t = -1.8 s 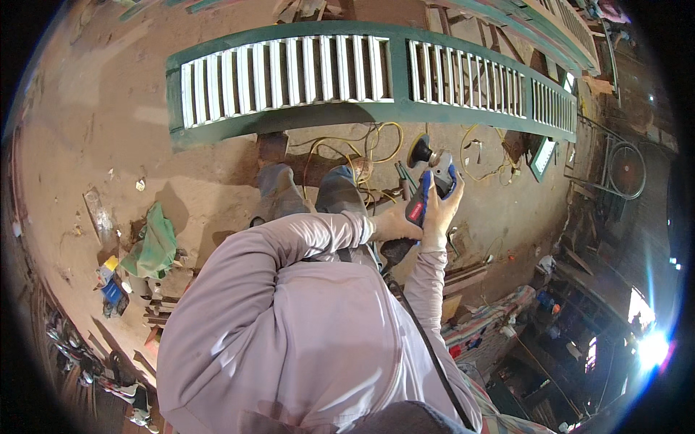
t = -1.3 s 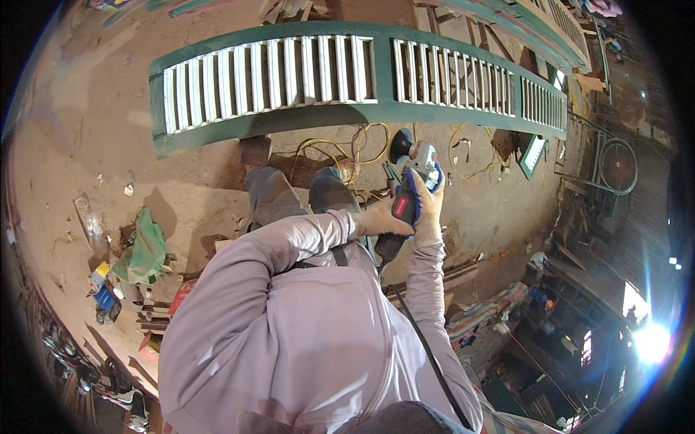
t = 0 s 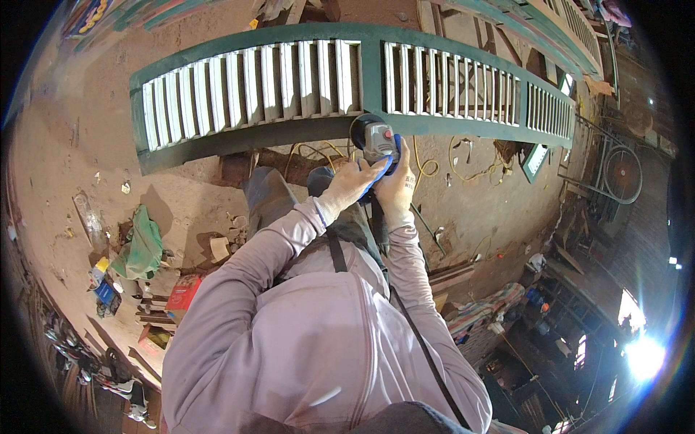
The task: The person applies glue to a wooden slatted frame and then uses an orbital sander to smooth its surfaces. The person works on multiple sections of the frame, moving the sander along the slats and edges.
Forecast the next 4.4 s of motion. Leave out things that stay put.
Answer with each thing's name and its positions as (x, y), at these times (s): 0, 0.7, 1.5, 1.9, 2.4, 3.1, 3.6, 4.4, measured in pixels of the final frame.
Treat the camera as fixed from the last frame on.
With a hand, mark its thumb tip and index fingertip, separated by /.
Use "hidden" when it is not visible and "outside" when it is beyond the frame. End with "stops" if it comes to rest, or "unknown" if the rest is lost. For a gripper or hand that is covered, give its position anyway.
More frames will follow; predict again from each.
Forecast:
grey and black electric disc sander with cord: (378, 152) (381, 157) (388, 154) (334, 171) (242, 188) (204, 188) (194, 191) (199, 189)
left hand: (364, 177)/(386, 156) (369, 180)/(391, 166) (380, 180)/(391, 168) (343, 182)/(347, 189) (248, 201)/(263, 188) (214, 196)/(230, 182) (198, 195)/(220, 185) (202, 197)/(219, 184)
right hand: (368, 160)/(401, 137) (371, 166)/(405, 146) (375, 162)/(411, 144) (328, 190)/(354, 154) (249, 212)/(253, 161) (207, 213)/(209, 169) (198, 216)/(201, 168) (205, 213)/(205, 168)

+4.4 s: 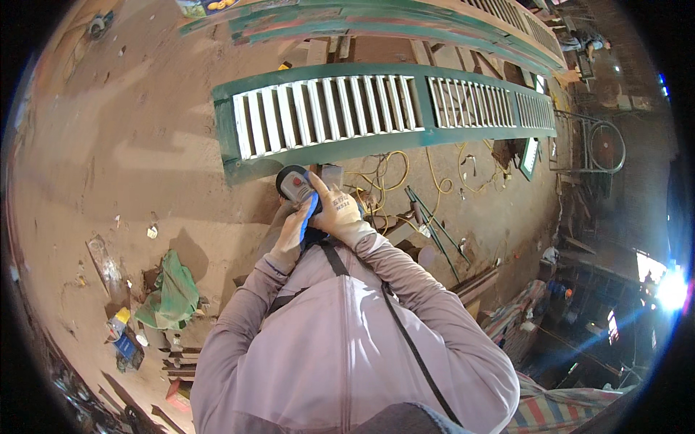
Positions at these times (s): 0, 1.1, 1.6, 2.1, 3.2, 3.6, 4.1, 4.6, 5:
grey and black electric disc sander with cord: (301, 195) (305, 190) (293, 193) (257, 197) (251, 194) (243, 186) (242, 185) (238, 186) (239, 192)
left hand: (306, 202)/(315, 193) (313, 200)/(323, 191) (303, 199)/(317, 199) (275, 216)/(269, 196) (262, 204)/(270, 200) (248, 188)/(264, 190) (248, 188)/(260, 184) (246, 190)/(259, 190) (250, 196)/(260, 196)
right hand: (312, 215)/(312, 173) (313, 208)/(316, 168) (301, 212)/(300, 169) (268, 215)/(258, 171) (263, 213)/(259, 174) (255, 204)/(247, 160) (255, 205)/(248, 159) (253, 206)/(246, 163) (255, 210)/(247, 167)

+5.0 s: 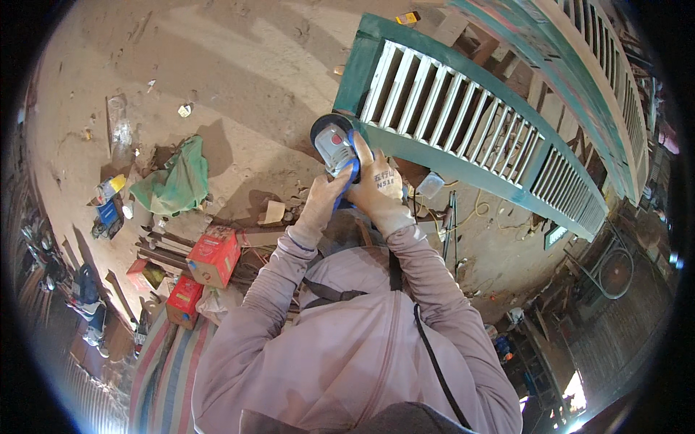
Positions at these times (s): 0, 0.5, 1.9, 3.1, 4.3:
grey and black electric disc sander with cord: (336, 154) (347, 161) (330, 112) (346, 39) (325, 90)
left hand: (352, 173)/(357, 170) (360, 175)/(364, 178) (324, 129)/(320, 135) (337, 45)/(324, 53) (310, 98)/(291, 91)
right hand: (342, 182)/(357, 131) (353, 184)/(367, 139) (305, 133)/(366, 116) (317, 42)/(367, 63) (308, 84)/(338, 116)

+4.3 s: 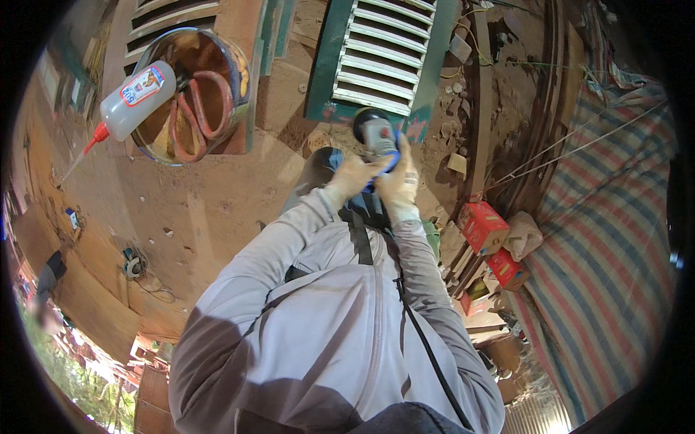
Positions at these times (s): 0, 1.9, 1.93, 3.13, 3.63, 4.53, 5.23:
grey and black electric disc sander with cord: (379, 145) (391, 155) (401, 157) (567, 177) (605, 118) outside hidden
left hand: (390, 162)/(376, 169) (400, 169)/(398, 173) (408, 176)/(404, 179) (520, 95)/(519, 105) (499, 0)/(503, 9) outside outside
right hand: (376, 161)/(401, 135) (388, 172)/(413, 143) (396, 174)/(423, 148) (594, 178)/(584, 162) (627, 119)/(617, 105) unknown

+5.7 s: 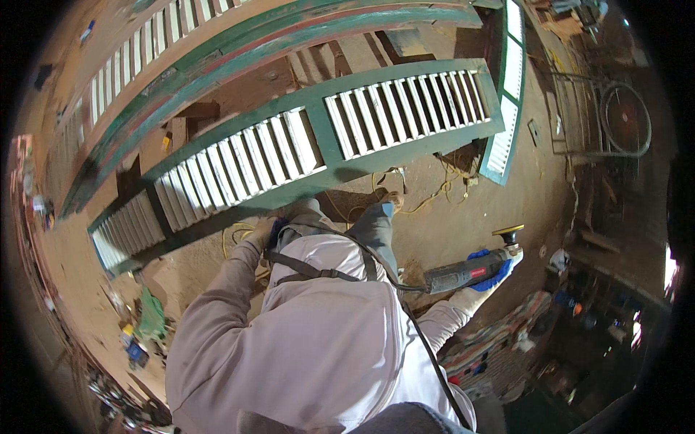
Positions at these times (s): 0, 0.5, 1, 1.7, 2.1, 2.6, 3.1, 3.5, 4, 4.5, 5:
grey and black electric disc sander with cord: (470, 270) (525, 234) (536, 212) (538, 172) (511, 140) (498, 141) (503, 138) (502, 133) (498, 99) (495, 73) (490, 75)
left hand: (281, 229)/(281, 226) (383, 203)/(370, 205) (413, 195)/(402, 192) (465, 178)/(458, 174) (508, 168)/(504, 163) (502, 150)/(501, 153) (516, 143)/(512, 150) (514, 139)/(506, 148) (511, 101)/(505, 120) (508, 76)/(498, 89) (504, 75)/(501, 91)
right hand: (515, 262)/(507, 247) (554, 215)/(541, 210) (560, 189)/(552, 189) (541, 151)/(549, 146) (508, 144)/(518, 129) (502, 148)/(508, 131) (504, 149)/(511, 131) (504, 145)/(510, 125) (504, 111)/(504, 89) (501, 78)/(499, 63) (497, 81)/(491, 63)

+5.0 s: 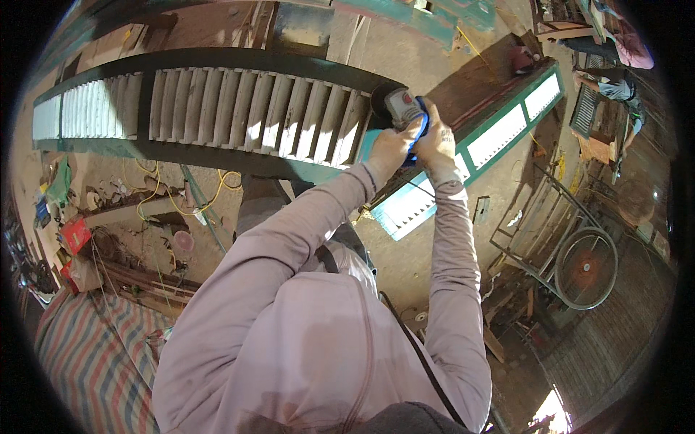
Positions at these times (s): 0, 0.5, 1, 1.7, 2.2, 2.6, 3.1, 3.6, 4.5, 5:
grey and black electric disc sander with cord: (404, 114) (406, 145) (420, 122) (419, 108) (415, 124) (392, 212) (434, 250) (445, 251) (376, 268) (324, 278)
left hand: (421, 125)/(413, 143) (422, 165)/(411, 169) (434, 136)/(425, 138) (432, 119)/(423, 131) (432, 141)/(422, 146) (393, 237)/(388, 227) (268, 197)/(265, 160) (221, 182)/(188, 167) (184, 171)/(166, 144) (170, 160)/(159, 129)
right hand: (408, 126)/(422, 99) (413, 156)/(425, 133) (424, 135)/(437, 111) (420, 120)/(435, 98) (416, 137)/(432, 115) (382, 225)/(411, 201) (463, 238)/(475, 238) (489, 246)/(485, 235) (407, 271)/(419, 254) (356, 278)/(364, 261)

